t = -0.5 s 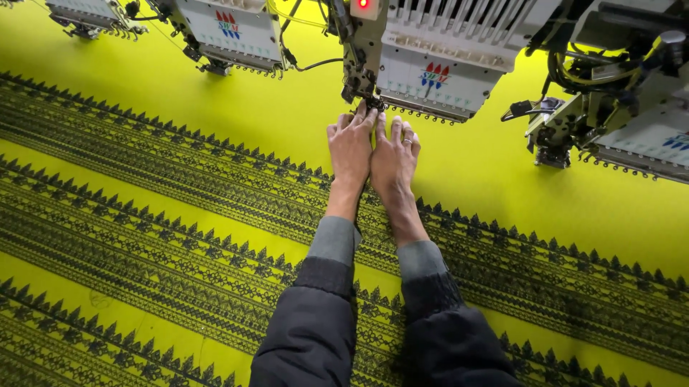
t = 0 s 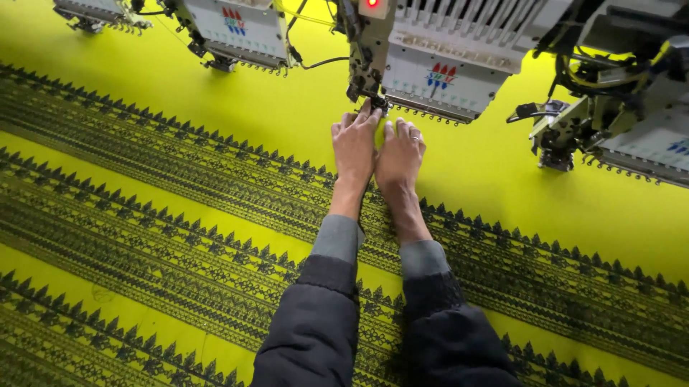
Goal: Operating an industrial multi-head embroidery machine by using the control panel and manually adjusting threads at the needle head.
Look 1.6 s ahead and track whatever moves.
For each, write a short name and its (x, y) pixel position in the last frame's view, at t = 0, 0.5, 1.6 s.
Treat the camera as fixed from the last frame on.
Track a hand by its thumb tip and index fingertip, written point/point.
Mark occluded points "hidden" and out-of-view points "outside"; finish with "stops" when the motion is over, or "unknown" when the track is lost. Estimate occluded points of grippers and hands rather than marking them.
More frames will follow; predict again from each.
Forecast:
left hand: (367, 132)/(379, 111) (369, 135)/(380, 112) (382, 158)/(393, 134)
right hand: (377, 153)/(387, 125) (381, 145)/(387, 113) (390, 163)/(394, 133)

